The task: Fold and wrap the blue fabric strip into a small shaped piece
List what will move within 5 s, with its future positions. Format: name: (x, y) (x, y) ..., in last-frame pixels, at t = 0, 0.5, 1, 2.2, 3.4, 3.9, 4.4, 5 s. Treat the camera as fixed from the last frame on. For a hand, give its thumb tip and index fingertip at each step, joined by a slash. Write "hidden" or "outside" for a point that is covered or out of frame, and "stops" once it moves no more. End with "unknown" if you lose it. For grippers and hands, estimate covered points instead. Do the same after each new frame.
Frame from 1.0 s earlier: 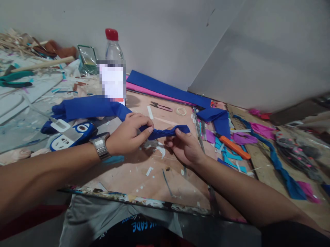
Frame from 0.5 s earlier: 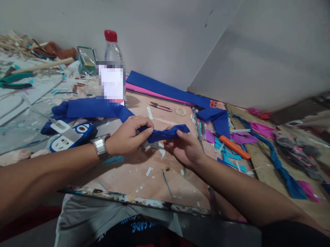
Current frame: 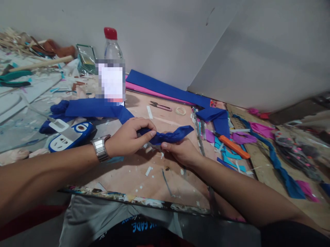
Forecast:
blue fabric strip: (157, 138) (158, 136) (155, 137) (157, 153) (151, 160) (151, 161) (151, 160) (150, 157)
left hand: (156, 132)/(155, 136) (155, 130)/(154, 134) (156, 135)/(155, 137) (158, 149)/(157, 149) (160, 151)/(149, 157) (162, 153)/(153, 157) (161, 152)/(154, 156) (157, 149)/(153, 153)
right hand: (161, 143)/(161, 140) (166, 138)/(163, 140) (181, 131)/(182, 117) (165, 150)/(163, 151) (161, 153)/(160, 149) (160, 149)/(160, 148) stops

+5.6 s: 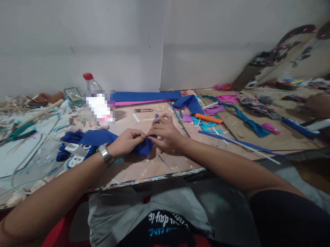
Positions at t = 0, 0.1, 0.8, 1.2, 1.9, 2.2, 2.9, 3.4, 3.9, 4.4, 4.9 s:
blue fabric strip: (144, 147) (144, 147) (145, 149) (144, 148) (143, 147) (141, 138) (141, 135) (146, 145) (141, 134) (142, 135) (145, 145)
left hand: (148, 136)/(144, 144) (148, 136)/(145, 144) (145, 142)/(148, 146) (143, 142)/(147, 146) (137, 149)/(137, 152) (132, 136)/(138, 139) (128, 128)/(132, 130) (144, 142)/(140, 147) (129, 130)/(130, 133) (133, 130)/(133, 135) (145, 137)/(143, 138)
right hand: (149, 137)/(148, 137) (149, 137)/(148, 137) (148, 137)/(148, 137) (148, 137)/(148, 137) (156, 132)/(157, 132) (159, 125)/(160, 126) (156, 127)/(157, 128) (149, 137)/(151, 137) (158, 123)/(159, 124) (156, 125)/(157, 127) (152, 133)/(152, 133)

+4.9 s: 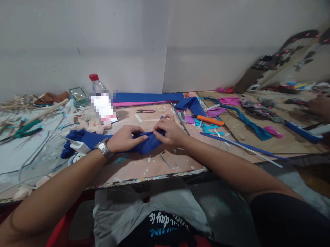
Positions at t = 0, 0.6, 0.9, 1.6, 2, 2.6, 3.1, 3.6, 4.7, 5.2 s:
blue fabric strip: (147, 144) (150, 149) (149, 147) (148, 157) (145, 158) (145, 154) (144, 151) (144, 151) (147, 150) (147, 151)
left hand: (148, 137)/(146, 137) (150, 145)/(145, 148) (147, 154)/(143, 151) (149, 150)/(138, 154) (150, 149)/(143, 154) (151, 143)/(147, 148) (148, 142)/(147, 147) (150, 140)/(147, 145) (150, 140)/(147, 146) (151, 142)/(146, 148)
right hand: (154, 132)/(155, 133) (153, 138)/(154, 139) (155, 138)/(155, 139) (151, 147)/(153, 147) (150, 149)/(151, 147) (150, 142)/(151, 142) stops

